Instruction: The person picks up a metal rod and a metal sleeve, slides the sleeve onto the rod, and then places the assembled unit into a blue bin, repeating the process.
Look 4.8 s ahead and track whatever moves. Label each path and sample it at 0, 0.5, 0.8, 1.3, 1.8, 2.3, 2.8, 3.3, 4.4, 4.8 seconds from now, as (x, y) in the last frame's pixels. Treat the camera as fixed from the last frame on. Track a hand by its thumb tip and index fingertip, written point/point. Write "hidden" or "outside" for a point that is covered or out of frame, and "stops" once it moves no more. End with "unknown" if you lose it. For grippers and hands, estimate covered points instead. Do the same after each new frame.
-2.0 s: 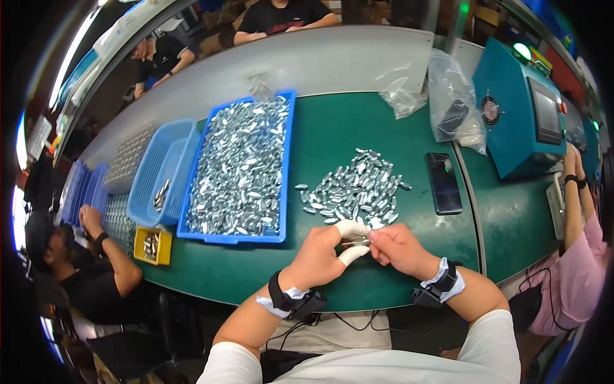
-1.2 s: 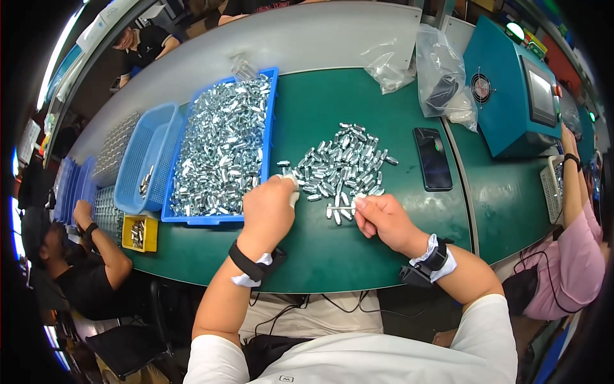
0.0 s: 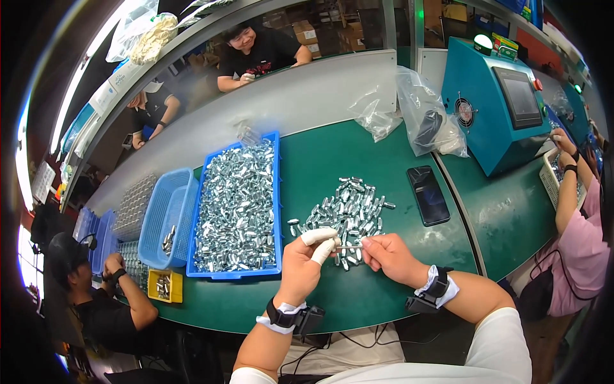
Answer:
thin metal rod: (349, 248) (351, 251) (352, 254) (357, 259) (358, 257) (356, 256) (355, 260) (350, 251) (351, 243) (352, 242)
small silver metal sleeve: (332, 248) (335, 251) (339, 255) (348, 259) (343, 263) (344, 260) (345, 265) hidden hidden hidden
left hand: (330, 244)/(333, 238) (334, 250)/(334, 244) (340, 251)/(340, 258) (346, 255)/(344, 261) (358, 263)/(351, 262) (356, 264)/(351, 259) (356, 266)/(354, 258) (263, 235)/(258, 226) (305, 246)/(312, 231) (300, 252)/(310, 240)

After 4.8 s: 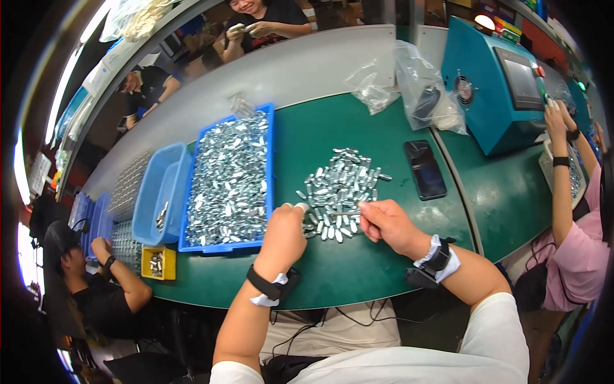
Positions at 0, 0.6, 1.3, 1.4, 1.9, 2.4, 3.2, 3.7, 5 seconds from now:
thin metal rod: (346, 213) (354, 218) (353, 223) (354, 225) (353, 224) (348, 236) (343, 219) (342, 224) (343, 239)
small silver metal sleeve: hidden (338, 221) (342, 224) (342, 228) (340, 228) (335, 239) hidden hidden hidden
small silver metal sleeve: hidden hidden hidden hidden hidden hidden hidden (326, 224) (333, 240)
left hand: (293, 224)/(304, 211) (335, 215)/(336, 209) (344, 226)/(344, 224) (348, 229)/(346, 231) (353, 231)/(349, 228) (348, 238)/(344, 233) (294, 231)/(295, 222) (321, 224)/(328, 223) (339, 243)/(336, 241)
right hand: (362, 204)/(365, 230) (367, 208)/(373, 233) (360, 218)/(365, 239) (358, 222)/(364, 242) (357, 219)/(366, 244) (354, 228)/(365, 251) (360, 220)/(369, 240) (359, 221)/(369, 241) (349, 236)/(357, 252)

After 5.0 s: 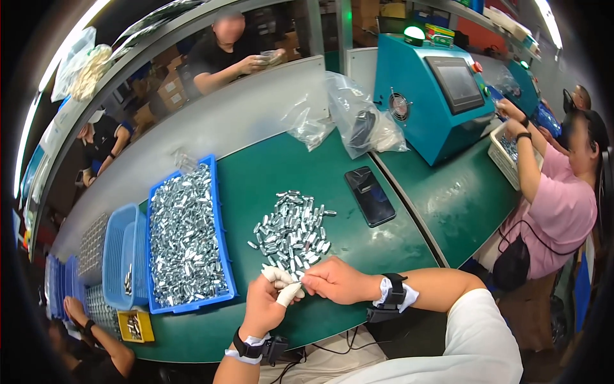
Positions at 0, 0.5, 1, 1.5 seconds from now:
thin metal rod: (299, 282) (302, 278) (293, 272) (298, 261)
left hand: (297, 286)/(293, 284) (295, 283)/(290, 282) (261, 276)/(256, 266) (271, 260)/(273, 252)
right hand: (304, 278)/(316, 291) (306, 274)/(321, 292) (306, 261)/(319, 282) (311, 255)/(320, 276)

